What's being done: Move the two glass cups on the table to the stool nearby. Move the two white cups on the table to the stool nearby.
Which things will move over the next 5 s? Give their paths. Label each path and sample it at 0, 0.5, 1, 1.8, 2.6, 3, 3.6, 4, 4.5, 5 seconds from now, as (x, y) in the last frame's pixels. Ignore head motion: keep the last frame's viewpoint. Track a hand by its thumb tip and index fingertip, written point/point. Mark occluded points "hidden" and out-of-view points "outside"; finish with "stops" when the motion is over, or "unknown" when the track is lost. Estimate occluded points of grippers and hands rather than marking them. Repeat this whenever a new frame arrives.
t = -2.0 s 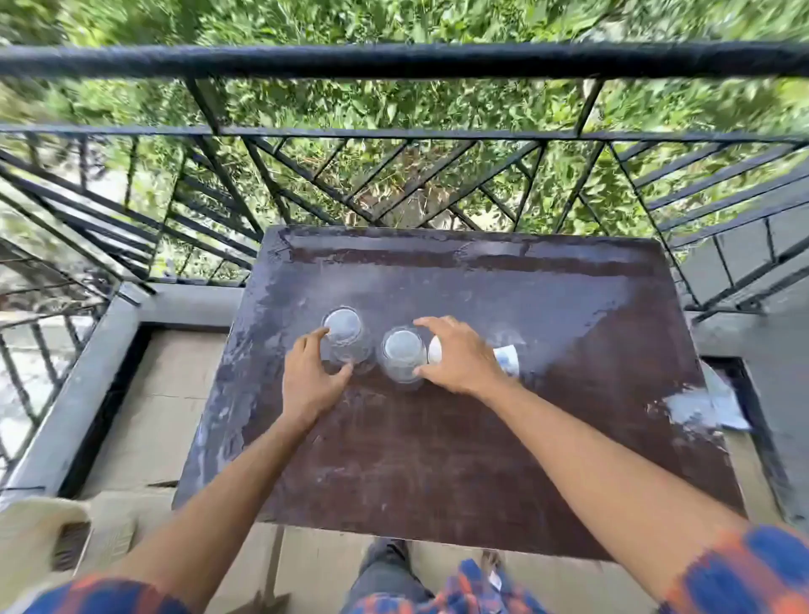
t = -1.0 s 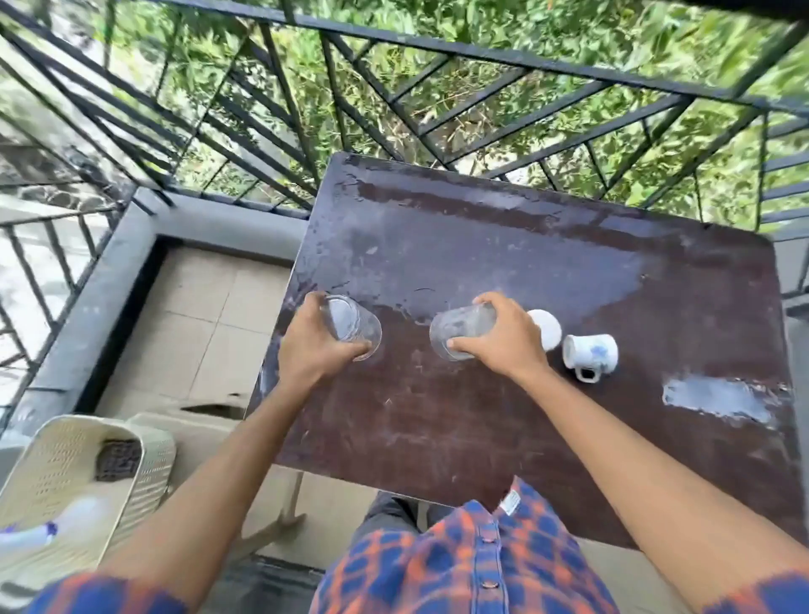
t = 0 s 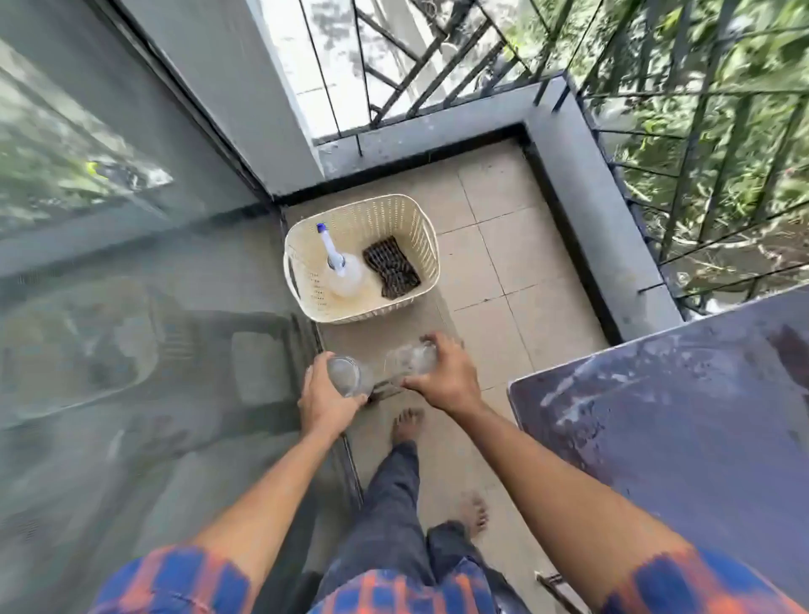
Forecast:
clear glass cup: (349, 376) (343, 360) (341, 352) hidden hidden hidden (339, 354) stops
clear glass cup: (412, 361) (385, 346) (380, 341) hidden hidden hidden (386, 340) (386, 340) hidden hidden
plain white cup: outside outside outside outside outside outside (524, 413) (397, 370) (383, 341) (383, 339)
white mug with blue print: outside outside outside outside outside outside (634, 489) (462, 372) (434, 329) (418, 321)
left hand: (370, 397)/(336, 360) (359, 375)/(332, 341) (360, 373)/(324, 340) (592, 427)/(595, 423) outside outside (540, 448)/(521, 379) (414, 392)/(384, 349) (393, 360)/(371, 326) (392, 360)/(369, 326)
right hand: (395, 383)/(419, 343) (387, 362)/(382, 332) (395, 361)/(386, 324) (657, 533)/(666, 531) outside outside (611, 511)/(643, 466) (437, 393)/(468, 360) (417, 347)/(438, 319) (407, 336)/(424, 311)

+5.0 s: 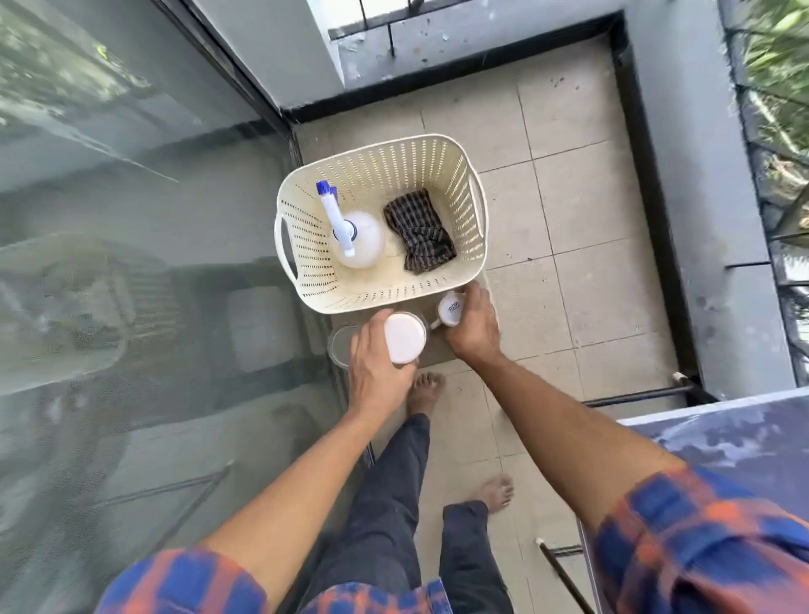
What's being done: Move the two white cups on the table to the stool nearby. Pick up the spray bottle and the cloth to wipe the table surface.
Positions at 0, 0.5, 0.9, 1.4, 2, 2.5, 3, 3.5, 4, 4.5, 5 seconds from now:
white spray bottle with blue nozzle: (351, 233) (351, 233) (351, 233) (351, 233) (351, 227) (336, 221) (406, 247) (561, 561) (481, 562) (488, 545) (475, 497)
dark checked cloth: (420, 230) (420, 230) (420, 230) (420, 230) (402, 213) (409, 217) (639, 323) (755, 600) (729, 539) (712, 521) (600, 463)
left hand: (413, 362)/(388, 316) (411, 368)/(379, 313) (383, 359)/(353, 325) (352, 255)/(314, 203) (382, 226)/(343, 181) (338, 181)/(313, 168) (434, 114)/(434, 106) (704, 476)/(692, 476) (590, 479)/(573, 488) (617, 476)/(576, 472) (607, 437)/(562, 443)
right hand: (435, 326)/(460, 295) (462, 340)/(488, 296) (473, 342)/(483, 323) (402, 255)/(407, 224) (406, 242)/(412, 205) (412, 214)/(407, 183) (658, 335)/(680, 284) outside/(780, 586) (687, 531)/(734, 503) (688, 544)/(716, 507) (577, 492)/(600, 450)

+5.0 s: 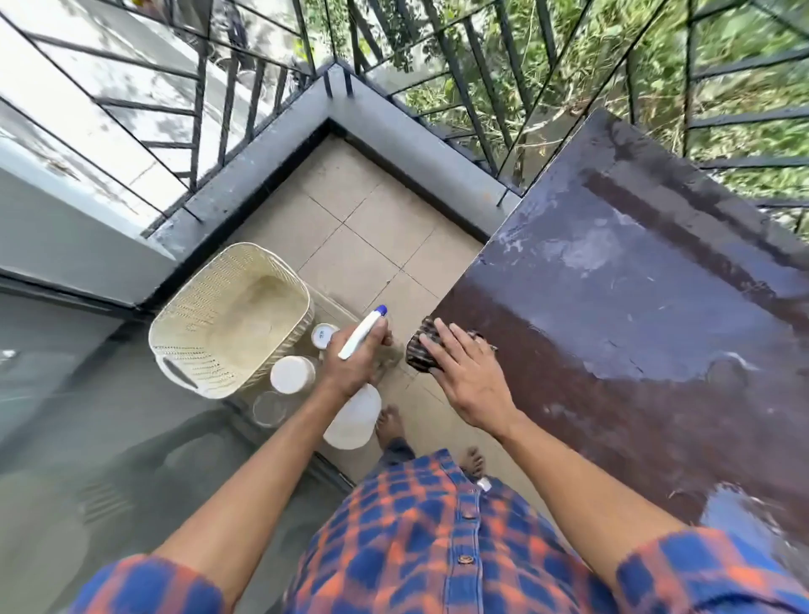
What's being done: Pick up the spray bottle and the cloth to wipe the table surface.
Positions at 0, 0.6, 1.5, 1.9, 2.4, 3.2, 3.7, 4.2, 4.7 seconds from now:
white spray bottle with blue nozzle: (353, 403) (371, 397) (432, 404) (424, 398) (401, 373) (430, 331) (436, 302) (427, 253) (434, 236)
dark checked cloth: (434, 346) (442, 354) (578, 432) (557, 412) (651, 426) (677, 320) (510, 292) (484, 262) (562, 184)
left hand: (382, 318)/(386, 344) (412, 313)/(408, 338) (499, 345)/(488, 368) (492, 337)/(482, 360) (463, 302)/(458, 329) (488, 257)/(473, 283) (491, 227)/(477, 254) (477, 184)/(469, 210) (491, 171)/(482, 198)
right hand: (436, 371)/(428, 339) (434, 379)/(422, 346) (567, 456)/(584, 427) (528, 424)/(564, 405) (623, 435)/(660, 421) (648, 332)/(681, 317) (509, 319)/(509, 288) (474, 285)/(485, 256) (556, 204)/(566, 180)

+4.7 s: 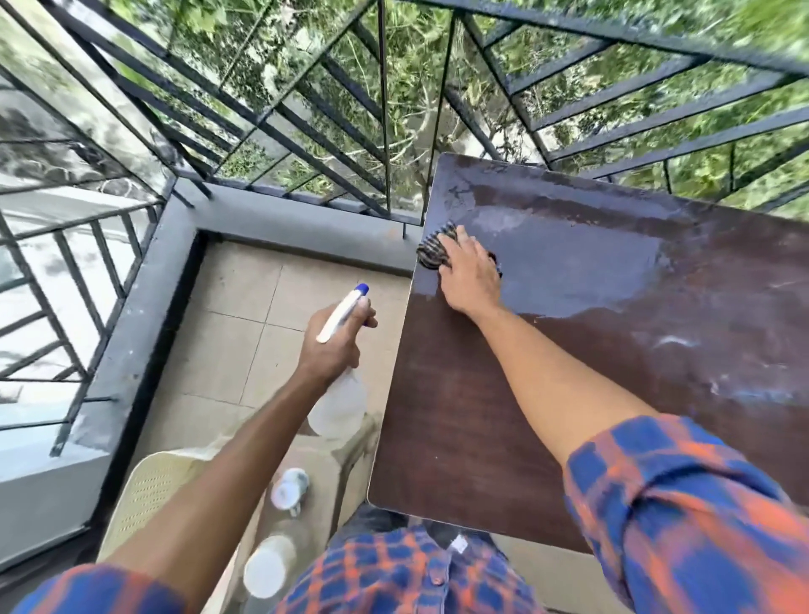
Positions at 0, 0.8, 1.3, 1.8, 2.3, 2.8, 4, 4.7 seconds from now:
white spray bottle with blue nozzle: (338, 390) (403, 382) (424, 376) (398, 335) (410, 275) (463, 273) (447, 333) (452, 373)
dark checked cloth: (442, 249) (570, 279) (632, 283) (429, 280) (444, 163) (681, 205) (483, 278) (499, 310)
left hand: (361, 299)/(367, 322) (436, 286)/(438, 313) (444, 273)/(453, 300) (415, 232)/(422, 243) (429, 178)/(436, 201) (494, 176)/(497, 202) (481, 236)/(482, 255) (490, 277)/(495, 291)
right hand: (446, 271)/(444, 241) (554, 295)/(579, 265) (614, 302)/(635, 281) (432, 303)/(421, 274) (445, 183)/(440, 155) (673, 218)/(691, 201) (480, 304)/(483, 268) (491, 343)/(500, 300)

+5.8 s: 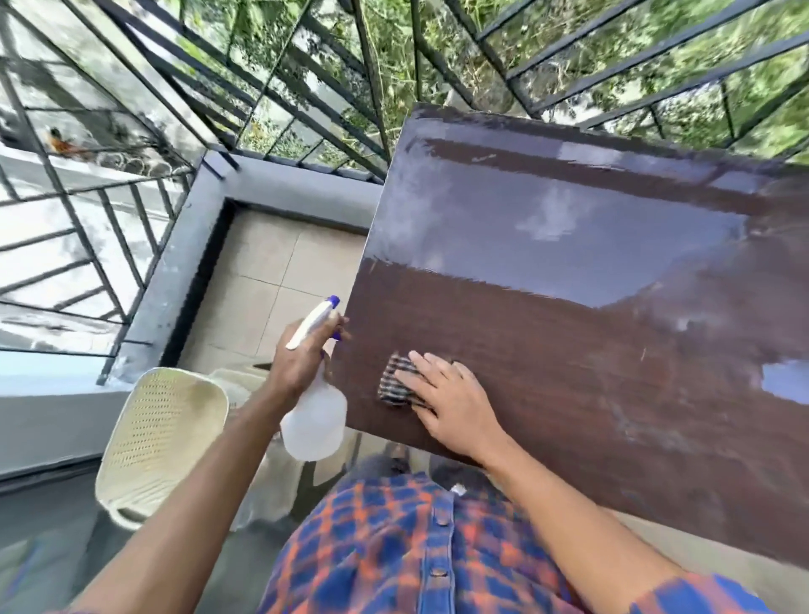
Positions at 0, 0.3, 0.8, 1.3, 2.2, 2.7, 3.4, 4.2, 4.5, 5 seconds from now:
white spray bottle with blue nozzle: (315, 406) (318, 415) (262, 481) (312, 493) (531, 524) (628, 533) (661, 488) (588, 422) (560, 424) (542, 434)
dark checked cloth: (403, 380) (547, 356) (327, 394) (567, 459) outside (686, 474) outside outside (677, 438) (630, 407)
left hand: (333, 313)/(346, 321) (336, 322)/(350, 334) (277, 383)/(291, 395) (345, 405)/(357, 413) (584, 430)/(576, 434) (691, 439)/(687, 453) (739, 401)/(720, 414) (629, 326)/(635, 345) (599, 327)/(602, 344) (573, 341)/(580, 356)
right hand: (418, 407)/(403, 373) (532, 378)/(559, 353) (342, 415)/(322, 386) (568, 497)/(579, 458) outside (676, 500)/(692, 471) outside outside (679, 434)/(680, 406) (659, 396)/(657, 373)

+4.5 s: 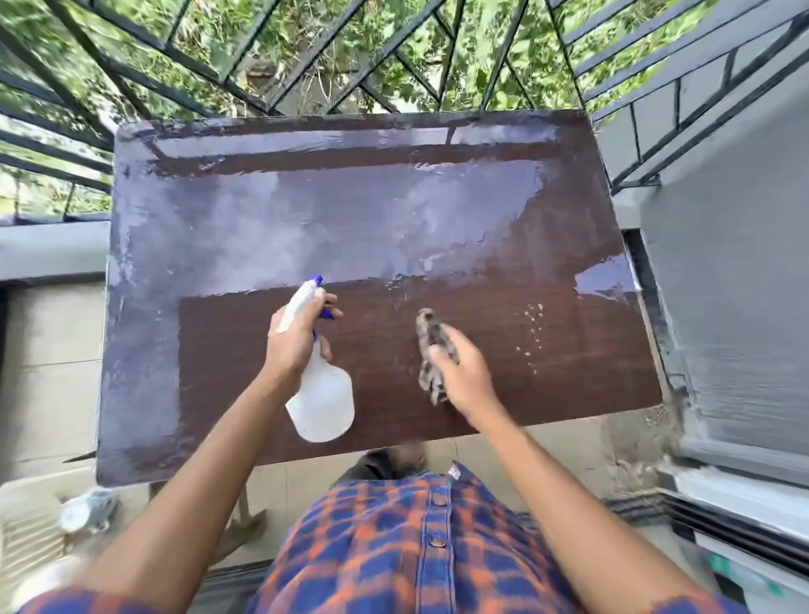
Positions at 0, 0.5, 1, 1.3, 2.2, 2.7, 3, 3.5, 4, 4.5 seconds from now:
white spray bottle with blue nozzle: (319, 386) (313, 402) (319, 398) (354, 387) (429, 353) (401, 375) (386, 372) (344, 409) (375, 495) (403, 499)
dark checked cloth: (435, 356) (403, 346) (402, 331) (537, 313) (565, 241) (413, 295) (546, 227) (375, 308) (414, 418) (415, 320)
left hand: (318, 289)/(335, 302) (311, 309)/(328, 319) (323, 299)/(339, 310) (367, 291)/(379, 305) (413, 261)/(425, 271) (368, 283)/(381, 293) (355, 278)/(370, 287) (315, 313)/(332, 321) (331, 404)/(345, 403) (360, 406)/(373, 407)
right hand: (434, 352)/(431, 329) (418, 327)/(415, 309) (387, 361)/(378, 328) (518, 334)/(530, 303) (539, 248)/(550, 224) (409, 328)/(390, 307) (526, 234)/(537, 212) (372, 343)/(350, 319) (432, 447)/(398, 445) (409, 350)/(390, 323)

